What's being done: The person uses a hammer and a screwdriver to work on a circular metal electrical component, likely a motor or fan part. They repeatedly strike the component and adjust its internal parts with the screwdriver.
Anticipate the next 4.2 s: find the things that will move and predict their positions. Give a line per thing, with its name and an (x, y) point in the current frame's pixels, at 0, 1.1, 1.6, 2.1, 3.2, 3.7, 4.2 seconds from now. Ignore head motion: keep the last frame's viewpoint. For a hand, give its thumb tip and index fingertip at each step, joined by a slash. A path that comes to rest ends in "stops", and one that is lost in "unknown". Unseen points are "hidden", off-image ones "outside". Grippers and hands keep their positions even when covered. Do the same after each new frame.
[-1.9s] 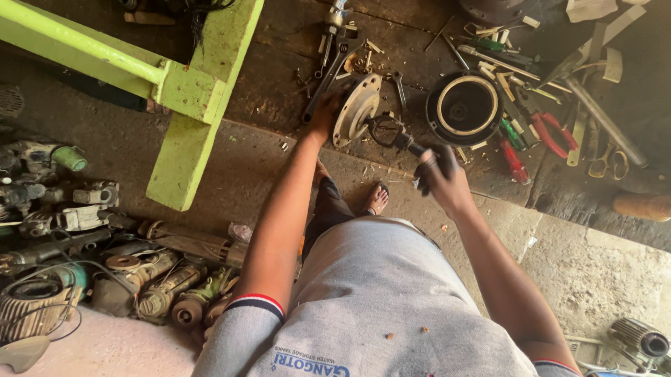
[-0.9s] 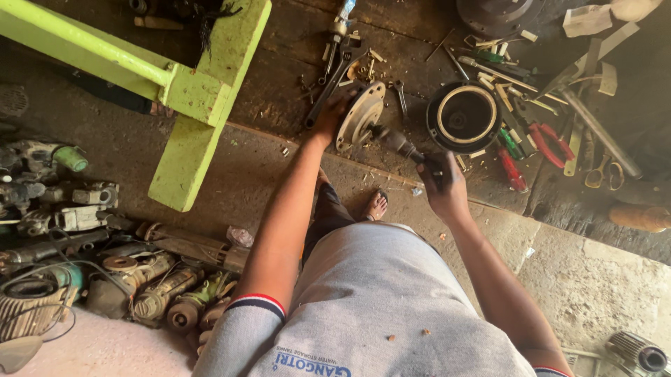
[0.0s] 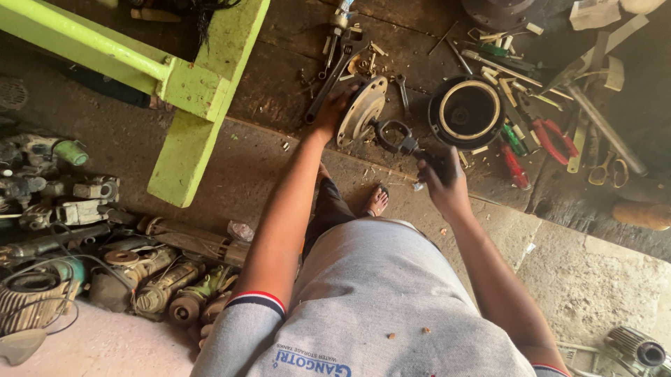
round flanged metal motor assembly with shaft and wires: (361, 111) (365, 111) (349, 110) (353, 108) (355, 119) (377, 138) (400, 136)
dark metal rod with ring-shaped end: (412, 148) (413, 152) (419, 152) (494, 166) (489, 108) stops
left hand: (359, 85)/(370, 85) (362, 86)/(371, 94) (334, 81)/(351, 80) (341, 82)/(355, 87) (336, 96)/(340, 94) (372, 122)/(383, 110) (373, 122)/(385, 95)
right hand: (426, 161)/(429, 155) (422, 162)/(421, 162) (441, 161)/(427, 165) (535, 162)/(521, 164) (485, 127)/(525, 108) (373, 210)/(425, 100) (388, 198)/(428, 109)

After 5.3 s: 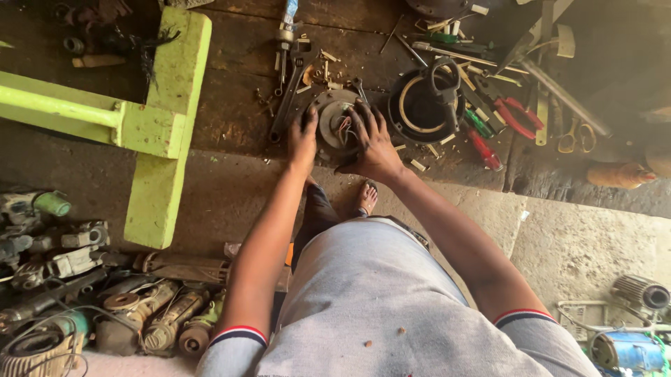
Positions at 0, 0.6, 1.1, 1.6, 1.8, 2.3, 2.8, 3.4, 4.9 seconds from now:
round flanged metal motor assembly with shaft and wires: (338, 124) (342, 131) (340, 130) (347, 126) (349, 124) (356, 132) (359, 135) stops
long green-handled screwdriver: (469, 114) (469, 114) (468, 114) (527, 107) (564, 122) (421, 118) (372, 138) (351, 116) (342, 130)
left hand: (314, 110)/(317, 104) (314, 115)/(318, 110) (310, 113)/(312, 103) (343, 125)/(330, 91) (359, 149)/(352, 103) (370, 155)/(362, 113) (369, 158)/(365, 122) (369, 157)/(362, 121) (366, 157)/(357, 124)
right hand: (339, 172)/(352, 106) (481, 129)/(487, 113) (481, 121)/(482, 119) (548, 114)/(562, 114) (585, 125)/(590, 100) (570, 123)/(515, 113) (514, 165)/(462, 171) (477, 134)/(449, 133) (469, 185)/(455, 167)

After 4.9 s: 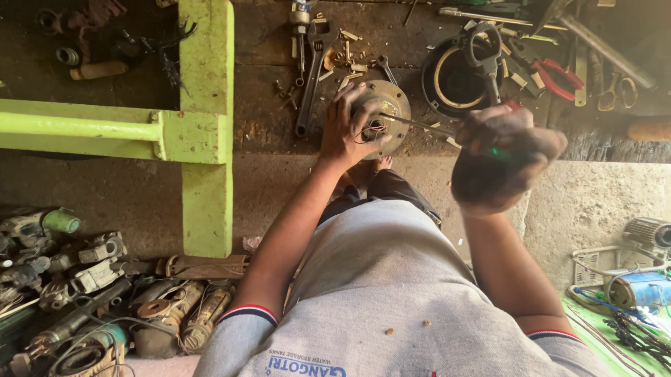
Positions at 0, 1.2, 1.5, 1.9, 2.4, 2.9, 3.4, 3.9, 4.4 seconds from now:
round flanged metal motor assembly with shaft and wires: (376, 119) (366, 105) (370, 103) (376, 110) (375, 111) (375, 113) (374, 113) (372, 117) (361, 116)
long green-handled screwdriver: (451, 137) (500, 129) (530, 151) (483, 129) (474, 125) (475, 116) (484, 109) (486, 105) (475, 112)
left hand: (388, 137)/(377, 104) (408, 116)/(405, 96) (382, 133)/(365, 64) (397, 141)/(395, 95) (393, 144)/(400, 102) (391, 144)/(399, 105) (390, 144)/(399, 106) (383, 135)/(388, 95) (373, 130)/(369, 100)
right hand: (539, 165)/(515, 147) (649, 150)/(573, 135) outside/(632, 179) (601, 155)/(558, 135) (573, 116)/(541, 87) (587, 93)/(542, 102) (584, 87)/(558, 73) (625, 70)/(563, 72) (603, 87)/(543, 91)

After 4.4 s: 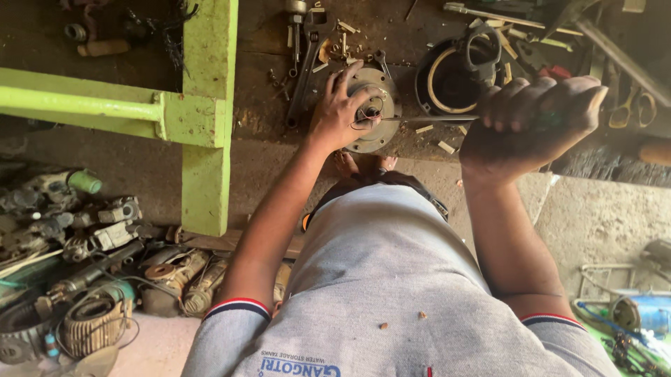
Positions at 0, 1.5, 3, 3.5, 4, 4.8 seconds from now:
round flanged metal motor assembly with shaft and wires: (367, 109) (368, 108) (366, 97) stops
long green-handled screwdriver: (472, 117) (465, 92) (446, 102) (460, 110) (500, 114) (473, 70)
left hand: (378, 124)/(376, 93) (381, 143)/(379, 91) (371, 107)/(366, 87) (379, 116)/(368, 99) (374, 105)/(368, 99) (384, 104)/(373, 76)
right hand: (603, 104)/(542, 103) (547, 74)/(525, 69) (555, 72)/(498, 78) (581, 69)/(510, 81) (649, 115)/(564, 124) (602, 25)/(528, 66)

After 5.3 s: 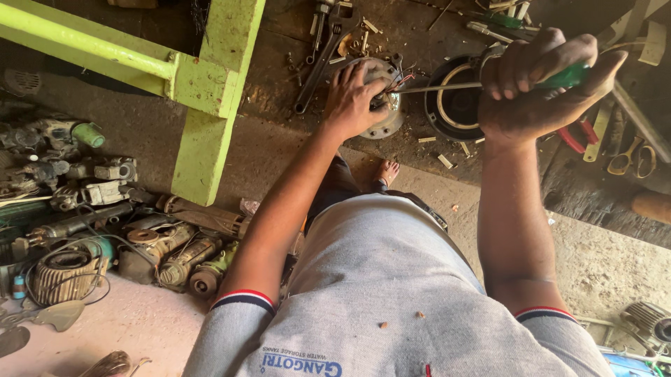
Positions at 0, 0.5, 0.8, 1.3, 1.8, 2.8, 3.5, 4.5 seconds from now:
long green-handled screwdriver: (480, 85) (479, 77) (457, 70) (462, 66) (491, 58) (496, 46) (483, 65) (458, 135)
left hand: (388, 112)/(382, 86) (384, 112)/(379, 85) (382, 111)/(377, 88) (382, 104)/(375, 84) (397, 129)/(382, 81) (402, 129)/(388, 71) (377, 107)/(368, 81) (380, 108)/(378, 102)
right hand: (625, 62)/(545, 79) (630, 42)/(544, 65) (594, 25)/(528, 31) (578, 30)/(546, 16) (623, 13)/(565, 10) outside (616, 5)/(554, 14) (578, 125)/(516, 132)

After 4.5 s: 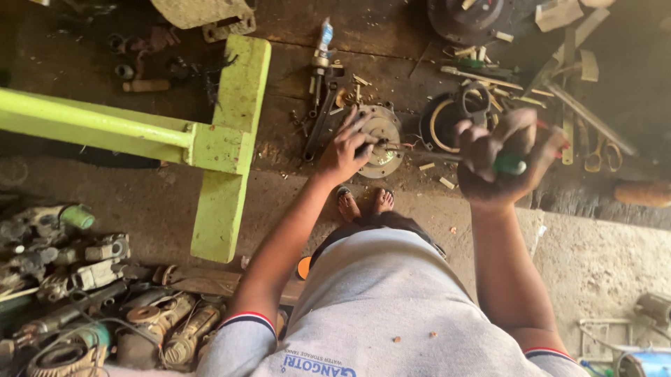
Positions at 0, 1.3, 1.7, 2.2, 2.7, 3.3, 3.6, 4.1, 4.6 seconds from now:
long green-handled screwdriver: (456, 156) (452, 166) (430, 183) (458, 190) (481, 180) (480, 172) (466, 159) (470, 161) (472, 165)
left hand: (371, 147)/(369, 142) (366, 125)/(368, 111) (358, 162)/(361, 155) (371, 163)/(365, 157) (343, 137)/(343, 136) (327, 133)/(341, 111) (384, 165)/(390, 136) (385, 161)/(387, 145) (388, 161)/(387, 146)
right hand: (557, 132)/(506, 146) (541, 158)/(517, 131) (503, 188)/(466, 200) (559, 215)/(523, 207) (576, 198)/(541, 194) (566, 185)/(540, 184) (558, 162)/(529, 162) (561, 159)/(532, 165) (559, 182)/(542, 166)

